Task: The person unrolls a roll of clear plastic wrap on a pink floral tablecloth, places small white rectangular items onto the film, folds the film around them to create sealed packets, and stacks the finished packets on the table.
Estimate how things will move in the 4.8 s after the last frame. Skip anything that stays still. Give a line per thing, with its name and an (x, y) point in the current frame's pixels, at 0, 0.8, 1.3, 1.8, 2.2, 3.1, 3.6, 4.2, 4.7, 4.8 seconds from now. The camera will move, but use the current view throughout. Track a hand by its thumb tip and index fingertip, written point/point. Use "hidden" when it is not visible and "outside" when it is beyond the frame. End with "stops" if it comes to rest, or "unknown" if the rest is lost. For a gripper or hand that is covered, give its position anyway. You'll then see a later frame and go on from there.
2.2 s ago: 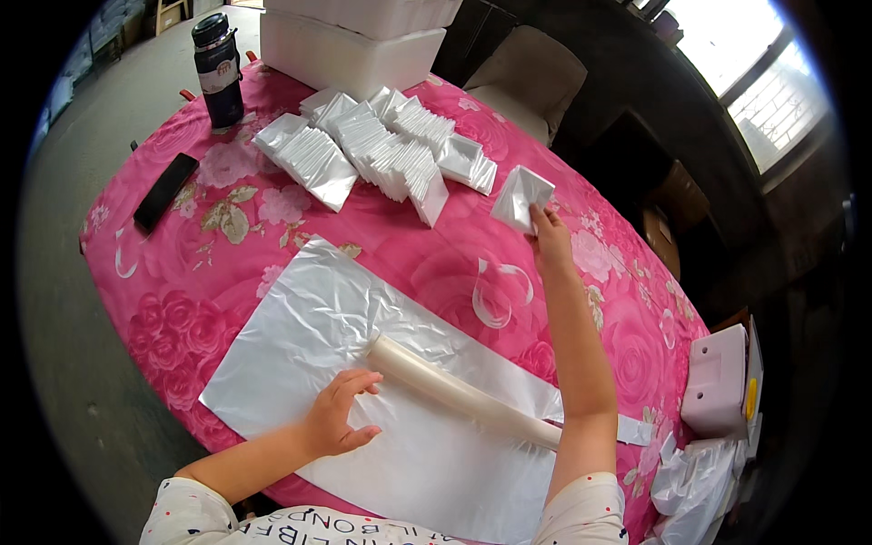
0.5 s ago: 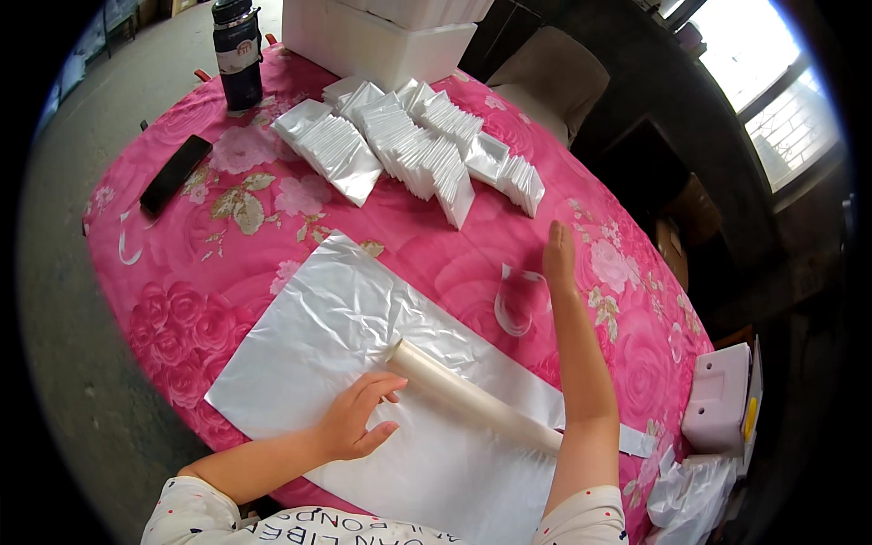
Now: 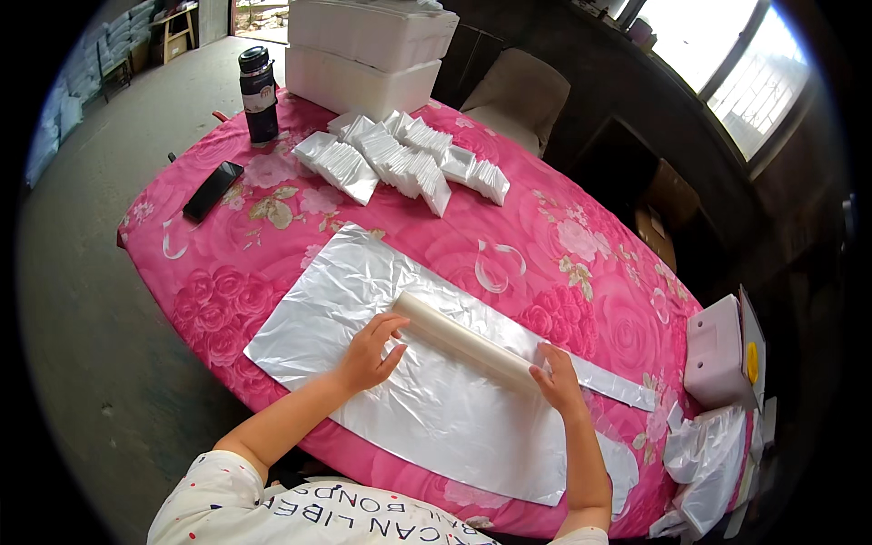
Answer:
cream plastic tube: (471, 349) (467, 406) (468, 409) (486, 431) (507, 443) (499, 437) stops
thin white plastic apron: (429, 375) (429, 375) (429, 375) (461, 386) (469, 395) (440, 377) (433, 372) (422, 361) stops
left hand: (403, 348)/(406, 322) (465, 449)/(475, 406) (460, 449)/(483, 419) (487, 483)/(501, 452) (519, 475)/(520, 453) (473, 443)/(493, 416) (472, 444)/(489, 412) (472, 446)/(488, 414) (483, 424)/(506, 399) (518, 375)/(526, 352)
right hand: (530, 367)/(540, 347) (462, 448)/(478, 423) (558, 454)/(580, 433) (618, 483)/(619, 480) (519, 480)/(525, 475) (449, 512)/(462, 510) (517, 392)/(501, 404) (503, 328)/(504, 303) (494, 429)/(506, 407) (512, 448)/(524, 426)

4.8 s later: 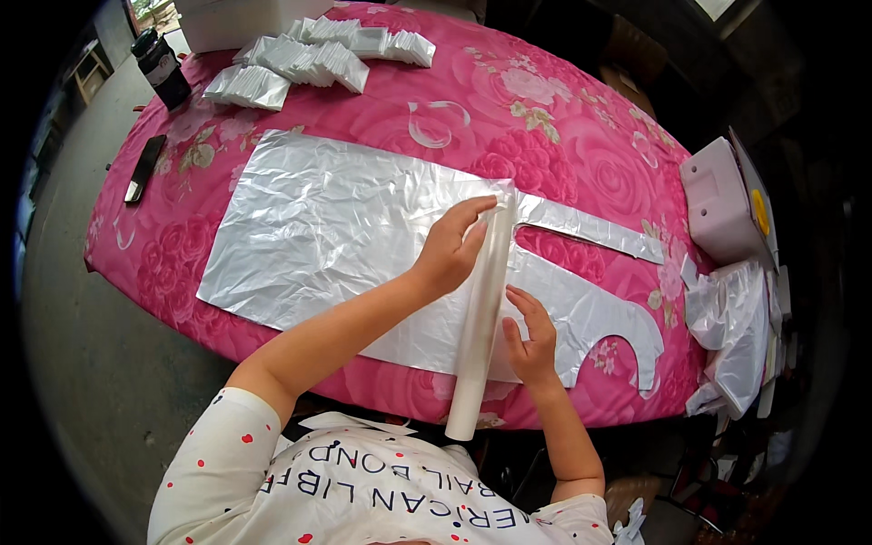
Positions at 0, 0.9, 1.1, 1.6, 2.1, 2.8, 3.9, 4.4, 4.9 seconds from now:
cream plastic tube: (484, 311) (301, 264) (273, 254) (259, 225) (373, 226) (384, 273) (360, 357) (369, 363) (420, 281)
thin white plastic apron: (371, 249) (296, 243) (277, 235) (271, 212) (386, 191) (409, 228) (401, 315) (460, 274) (443, 271)
left hand: (479, 229)/(485, 202) (209, 258)/(230, 255) (197, 318)/(206, 310) (265, 346)/(230, 305) (356, 354)/(352, 321) (355, 322)/(369, 314) (319, 423)/(326, 413) (301, 382)/(311, 351) (412, 381)/(432, 326)
right hand: (499, 321)/(506, 291) (294, 315)/(276, 280) (285, 284)/(267, 253) (241, 232)/(270, 174) (354, 183)/(370, 167) (361, 256)/(377, 236) (486, 232)/(488, 240) (535, 208)/(532, 213) (495, 205)/(496, 211)

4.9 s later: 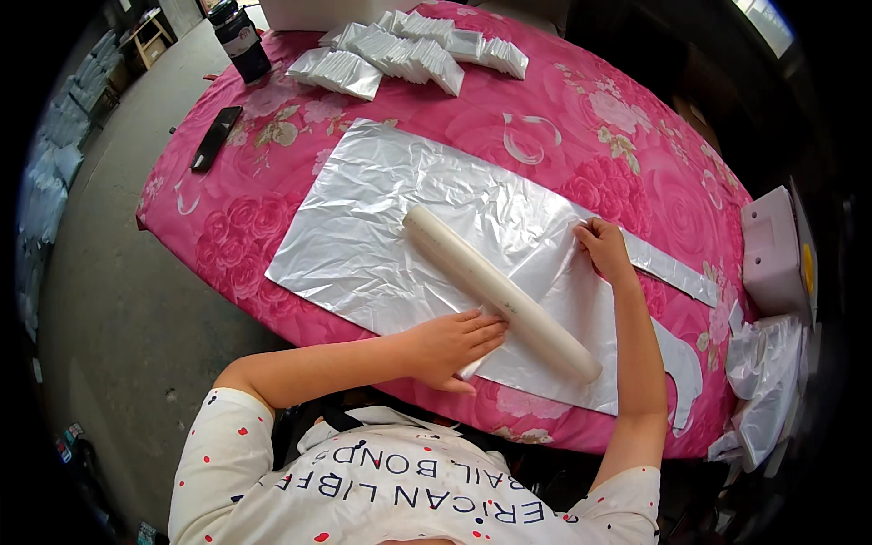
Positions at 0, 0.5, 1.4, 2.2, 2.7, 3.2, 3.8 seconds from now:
cream plastic tube: (501, 294) (505, 301) (538, 238) (544, 224) stops
thin white plastic apron: (529, 289) (518, 291) (512, 302) (506, 332) (526, 279) (522, 286) (516, 289)
left hand: (476, 389)/(505, 339) (480, 423)/(502, 363) (451, 397)/(493, 368) (488, 340)/(506, 309) (499, 334)/(516, 289) (495, 305)/(515, 281) (498, 304)/(499, 268)
right hand: (577, 229)/(577, 235) (527, 337)/(534, 302) (563, 262)/(564, 231) (524, 337)/(518, 318) (530, 304)/(543, 290) (544, 301)/(533, 278) (530, 310)/(527, 311)

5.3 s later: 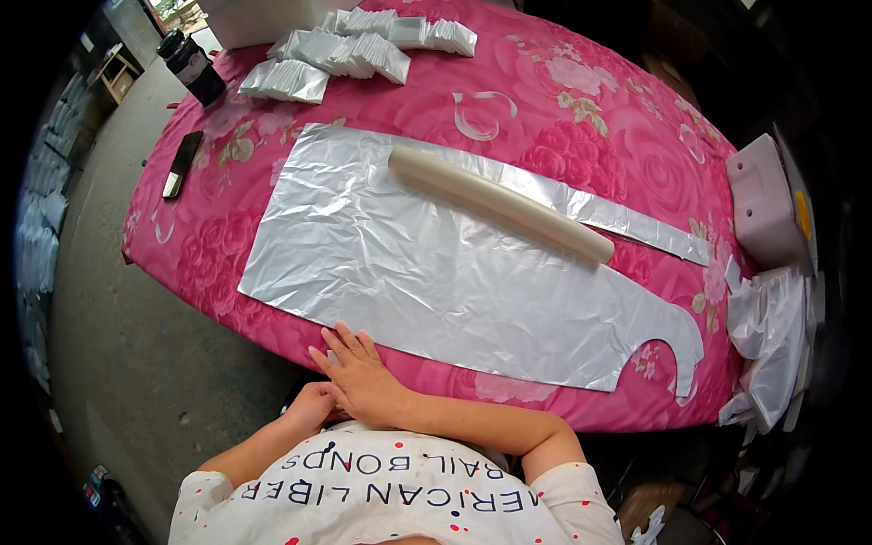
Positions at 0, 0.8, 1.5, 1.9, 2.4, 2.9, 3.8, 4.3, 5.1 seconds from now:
cream plastic tube: (504, 202) (502, 210) (509, 305) (522, 311) (533, 315) stops
thin white plastic apron: (450, 262) (450, 262) (450, 262) (490, 264) (474, 262) (444, 255) (450, 256) (445, 254) (420, 245)
left hand: (344, 391)/(352, 397) (378, 348)/(375, 303) (518, 352)/(532, 298) (539, 352)/(552, 309) (478, 303)/(476, 304) (401, 259)/(420, 235) (508, 322)/(517, 281) (509, 325)/(518, 285) (530, 197)/(538, 203)
right hand: (326, 386)/(322, 348) (504, 157)/(513, 145) (583, 334)/(594, 305) (677, 350)/(682, 347) (489, 401)/(504, 379) (492, 408)/(508, 410) (596, 202)/(574, 203) (620, 160)/(593, 136) (560, 309)/(570, 269)

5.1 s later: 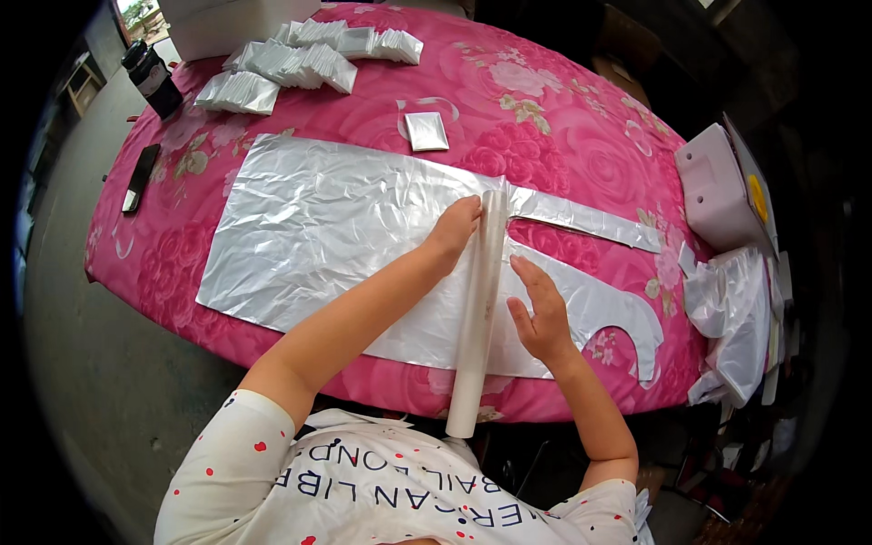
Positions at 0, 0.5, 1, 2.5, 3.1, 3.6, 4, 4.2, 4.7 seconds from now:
cream plastic tube: (480, 308) (409, 288) (272, 264) (344, 286) (330, 334) (335, 346) (310, 403) (337, 406) (401, 296)
thin white plastic apron: (368, 251) (331, 247) (275, 244) (361, 239) (354, 293) (354, 313) (472, 256) (455, 260) (429, 265)
left hand: (470, 196)/(480, 202) (350, 175)/(370, 175) (182, 338)/(199, 324) (330, 329)/(348, 338) (316, 399)/(315, 385) (316, 411)/(320, 391) (266, 449)/(283, 431) (281, 429)/(299, 404) (403, 373)/(419, 335)
right hand: (505, 300)/(512, 261) (360, 332)/(348, 274) (274, 284)/(254, 248) (341, 238)/(345, 231) (424, 190)/(416, 199) (413, 228)/(418, 237) (540, 189)/(537, 197) (519, 190)/(518, 198) (467, 191)/(469, 198)

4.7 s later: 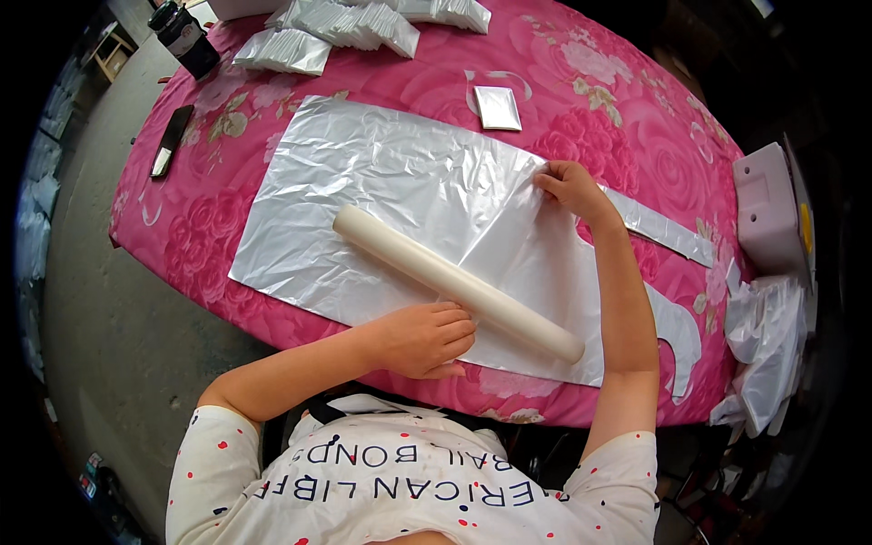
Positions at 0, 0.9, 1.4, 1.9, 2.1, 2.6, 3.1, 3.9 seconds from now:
cream plastic tube: (459, 286) (602, 234) (492, 280) (519, 190) stops
thin white plastic apron: (493, 256) (485, 270) (488, 259) (477, 284) (478, 288) (471, 318) (492, 250) (492, 273)
left hand: (453, 367)/(474, 329) (461, 398)/(488, 339) (462, 407)/(484, 352) (425, 372)/(456, 358) (433, 368)/(463, 358) (445, 326)/(476, 299) (474, 310)/(483, 257) (462, 300)/(484, 273)
right hand: (536, 178)/(536, 184) (599, 272)/(615, 237) (529, 300)/(519, 266) (518, 276)/(502, 251) (496, 331)/(475, 310) (496, 321)/(486, 303) (501, 271)/(500, 286) (508, 283)/(499, 260)

